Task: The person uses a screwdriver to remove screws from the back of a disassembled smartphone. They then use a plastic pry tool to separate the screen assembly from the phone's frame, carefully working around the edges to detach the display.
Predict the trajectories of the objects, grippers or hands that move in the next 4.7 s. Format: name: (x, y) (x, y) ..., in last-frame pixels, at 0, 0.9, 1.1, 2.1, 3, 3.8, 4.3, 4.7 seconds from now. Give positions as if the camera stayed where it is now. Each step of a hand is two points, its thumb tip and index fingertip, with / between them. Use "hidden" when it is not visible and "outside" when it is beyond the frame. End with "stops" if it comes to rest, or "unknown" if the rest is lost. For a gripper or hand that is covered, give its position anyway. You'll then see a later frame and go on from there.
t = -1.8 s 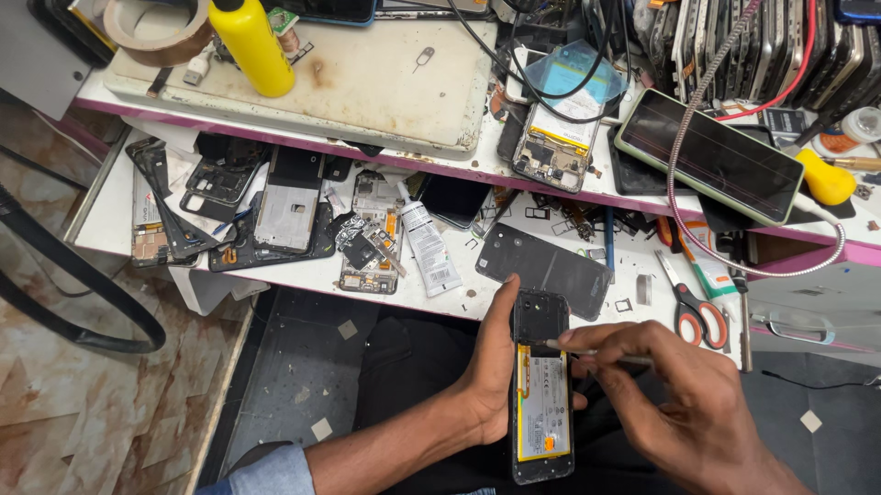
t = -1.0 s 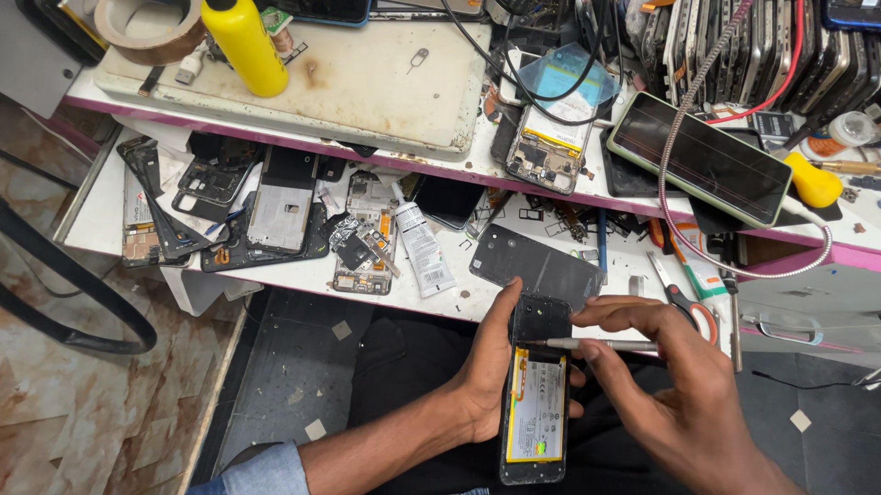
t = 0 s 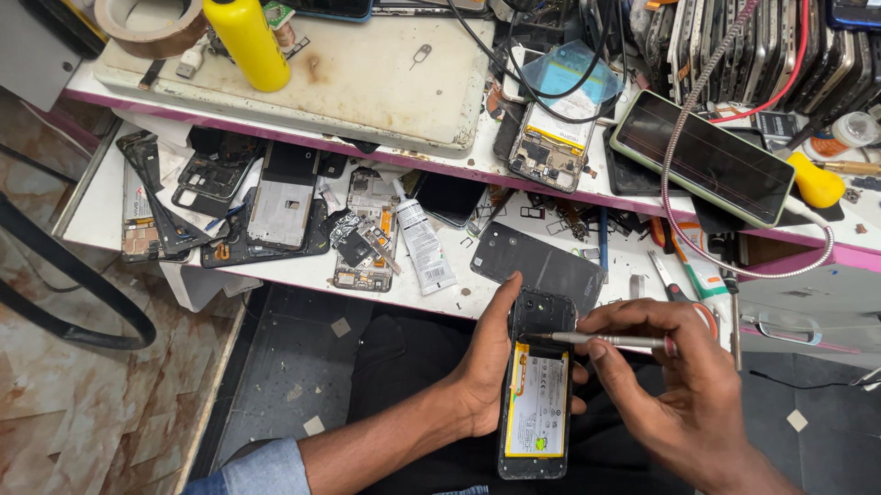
opened smartphone with yellow-edged battery: (537, 384) (528, 347) (529, 342) (487, 302) (592, 427) (536, 381) (536, 386) (539, 388)
silver precision screwdriver: (606, 340) (622, 285) (618, 283) (612, 403) (688, 331) (753, 306) (702, 329) (686, 337)
left hand: (507, 274)/(580, 328) (494, 249)/(570, 277) (496, 247)/(572, 282) (428, 220)/(503, 229) (539, 329)/(657, 414) (501, 271)/(593, 354) (496, 274)/(598, 353) (507, 280)/(603, 345)
right hand: (598, 349)/(616, 318) (614, 285)/(631, 261) (607, 285)/(624, 260) (534, 353)/(533, 371) (650, 329)/(643, 353) (800, 293)/(813, 290) (733, 326)/(770, 319) (670, 320)/(725, 330)

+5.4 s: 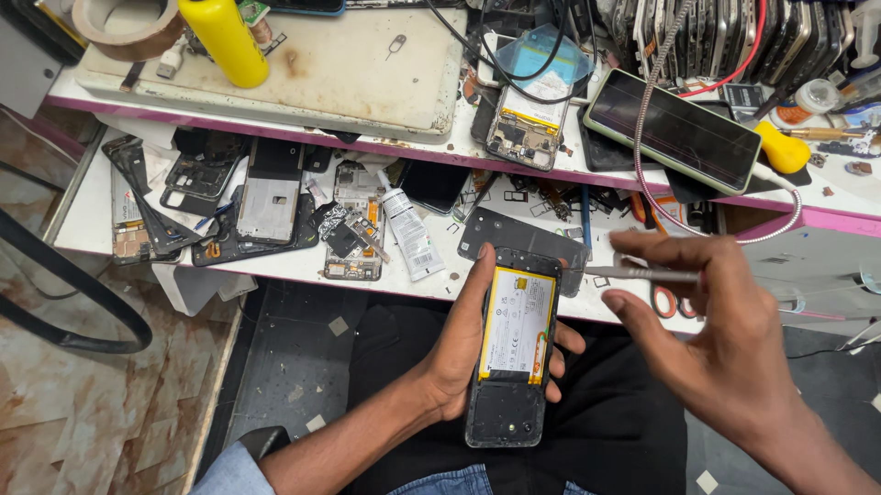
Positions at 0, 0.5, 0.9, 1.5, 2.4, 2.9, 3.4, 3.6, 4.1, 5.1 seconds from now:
opened smartphone with yellow-edged battery: (513, 346) (514, 348) (510, 345) (516, 351) (512, 343) (517, 348) (515, 356) (497, 347) (493, 348) (518, 356)
silver precision screwdriver: (641, 274) (625, 279) (628, 270) (644, 265) (642, 267) hidden hidden hidden (616, 301) (625, 289)
left hand: (478, 246)/(569, 268) (481, 248)/(570, 275) (478, 247)/(564, 274) (487, 250)/(573, 297) (477, 246)/(563, 280) (487, 248)/(576, 294) (496, 259)/(576, 316) (471, 254)/(534, 305) (465, 257)/(529, 311) (486, 257)/(574, 309)
right hand: (626, 289)/(663, 265) (621, 297)/(643, 277) (631, 285)/(652, 261) (636, 270)/(654, 238) (638, 265)/(664, 243) (581, 290)/(579, 269) (566, 298)/(574, 286) (580, 277)/(582, 267) (602, 239)/(598, 247) (602, 284)/(647, 270)

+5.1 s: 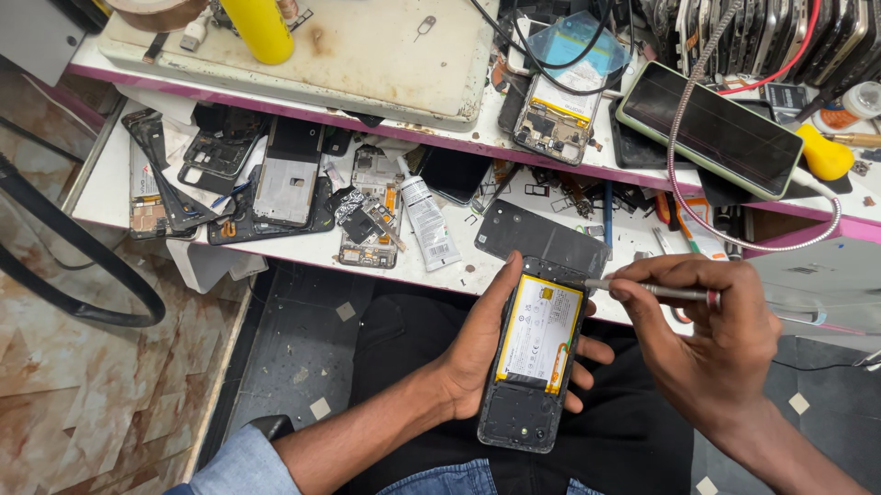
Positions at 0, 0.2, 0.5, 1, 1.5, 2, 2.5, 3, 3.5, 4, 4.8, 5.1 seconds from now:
opened smartphone with yellow-edged battery: (533, 353) (533, 356) (533, 353) (529, 353) (530, 352) (529, 349) (528, 346) (521, 326) (518, 322) (504, 298) (532, 336) (536, 340)
silver precision screwdriver: (650, 290) (647, 295) (637, 294) (630, 283) (629, 275) (636, 270) (654, 273) (645, 271) (647, 265) (661, 260) (650, 276) (647, 282)
left hand: (505, 252)/(593, 308) (513, 257)/(589, 315) (510, 256)/(585, 313) (507, 254)/(578, 312) (509, 253)/(579, 314) (506, 250)/(579, 308) (504, 248)/(577, 303) (475, 230)/(567, 260) (476, 231)/(567, 268) (467, 217)/(540, 245) (507, 241)/(589, 285) (513, 244)/(594, 292)
right hand: (626, 284)/(675, 272) (623, 282)/(670, 281) (613, 295)/(636, 285) (620, 295)/(642, 284) (625, 296)/(655, 269) (631, 277)/(664, 252) (648, 268)/(679, 252) (648, 257)/(676, 243) (653, 251)/(682, 240) (662, 247)/(688, 238) (647, 275)/(669, 262) (642, 285)/(665, 269)

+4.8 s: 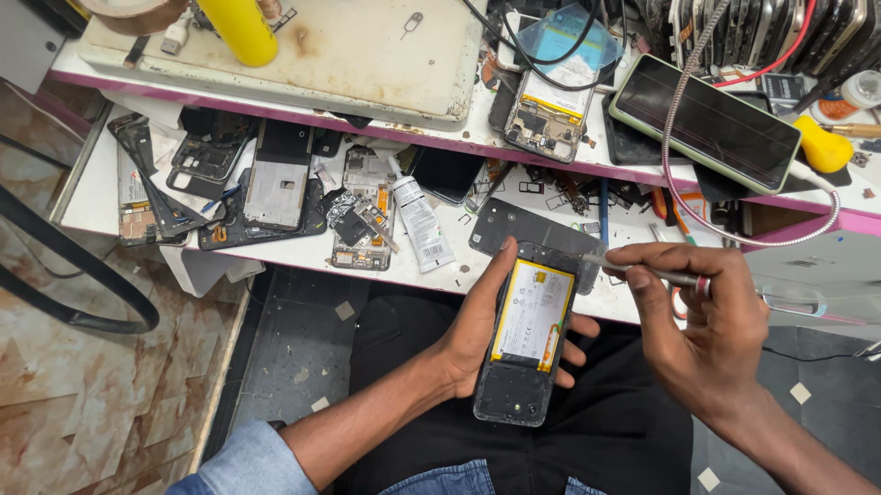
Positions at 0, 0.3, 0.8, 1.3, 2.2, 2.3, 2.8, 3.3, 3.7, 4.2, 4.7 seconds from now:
opened smartphone with yellow-edged battery: (527, 334) (531, 337) (531, 337) (532, 337) (530, 343) (529, 343) (530, 348) (532, 348) (531, 345) (524, 328) (517, 314)
silver precision screwdriver: (644, 272) (641, 279) (639, 281) (639, 281) (624, 282) (620, 280) (624, 268) (629, 269) (632, 268) (639, 269) (624, 274)
left hand: (500, 239)/(584, 281) (507, 241)/(589, 289) (506, 241)/(590, 287) (506, 242)/(589, 286) (514, 254)/(578, 296) (509, 252)/(579, 297) (514, 257)/(579, 305) (518, 255)/(583, 300) (515, 251)/(585, 294) (490, 237)/(571, 275) (472, 226)/(566, 260)
right hand: (641, 272)/(663, 258) (636, 282)/(659, 266) (631, 283)/(658, 268) (632, 282)/(657, 267) (604, 293)/(618, 286) (600, 302)/(615, 285) (612, 281)/(634, 258) (634, 285)/(646, 253) (627, 277)/(645, 253) (636, 272)/(657, 250) (617, 275)/(635, 257)

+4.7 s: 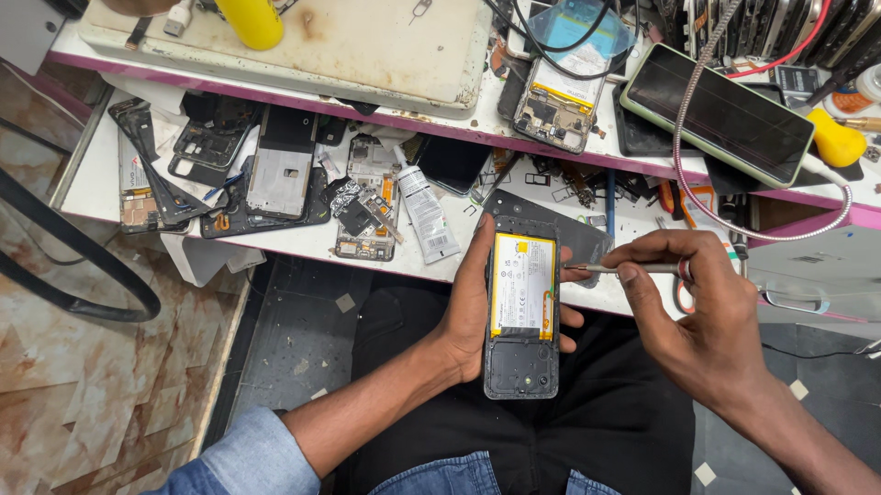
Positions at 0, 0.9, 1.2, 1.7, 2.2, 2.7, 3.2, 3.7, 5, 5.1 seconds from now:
opened smartphone with yellow-edged battery: (523, 308) (520, 304) (518, 304) (510, 287) (535, 344) (546, 362) (545, 363) (545, 364) (536, 356) (537, 359)
silver precision screwdriver: (633, 268) (624, 262) (630, 259) (642, 258) (658, 275) (650, 284) (645, 284) (639, 291) (620, 280) (620, 279)
left hand: (479, 218)/(573, 254) (481, 217)/(569, 254) (480, 218)/(562, 254) (475, 203)/(550, 238) (528, 245)/(598, 311) (545, 265)/(617, 338) (543, 267)/(616, 336) (545, 267)/(606, 334) (530, 261)/(588, 324) (532, 263)/(591, 326)
right hand: (626, 269)/(646, 252) (623, 263)/(637, 246) (629, 257)/(649, 242) (638, 254)/(657, 236) (651, 266)/(683, 249) (643, 275)/(673, 263) (636, 277)/(670, 265) (622, 283)/(655, 275) (623, 288)/(629, 292) (626, 290)/(627, 285)

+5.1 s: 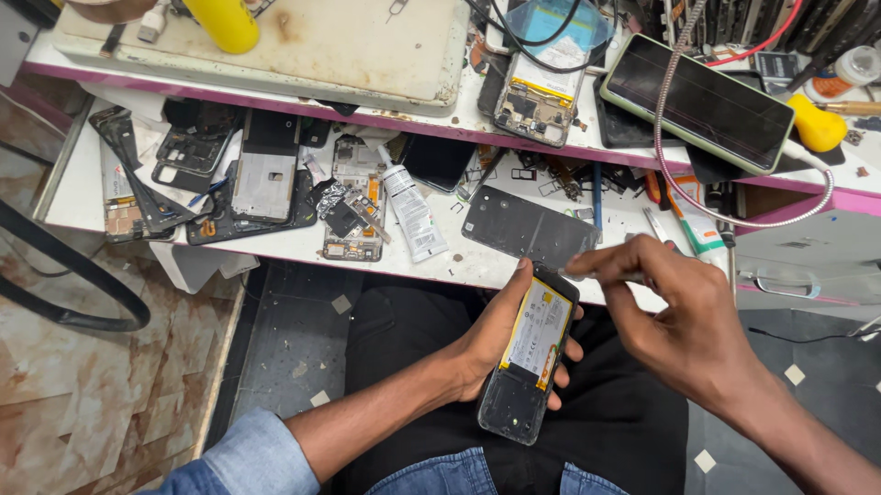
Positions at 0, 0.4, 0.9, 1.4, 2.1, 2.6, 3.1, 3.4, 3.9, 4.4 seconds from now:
opened smartphone with yellow-edged battery: (529, 353) (530, 349) (529, 348) (528, 348) (524, 342) (534, 354) (532, 358) (527, 358) (520, 366) (534, 378)
silver precision screwdriver: (606, 271) (616, 262) (612, 262) (612, 264) (625, 262) (641, 301) (654, 335) (662, 354) (641, 309) (654, 230)
left hand: (521, 258)/(582, 318) (526, 257)/(582, 318) (521, 254)/(581, 315) (521, 254)/(581, 316) (515, 249)/(575, 306) (528, 262)/(588, 317) (531, 272)/(568, 302) (523, 268)/(565, 326) (525, 273)/(560, 338) (573, 301)/(573, 341)
right hand: (612, 282)/(613, 277) (606, 265)/(630, 249) (609, 271)/(624, 264) (614, 279)/(628, 249) (623, 265)/(641, 243) (573, 291)/(563, 269) (570, 298)/(571, 283) (591, 269)/(594, 261) (588, 230)/(593, 227) (639, 238)/(649, 217)

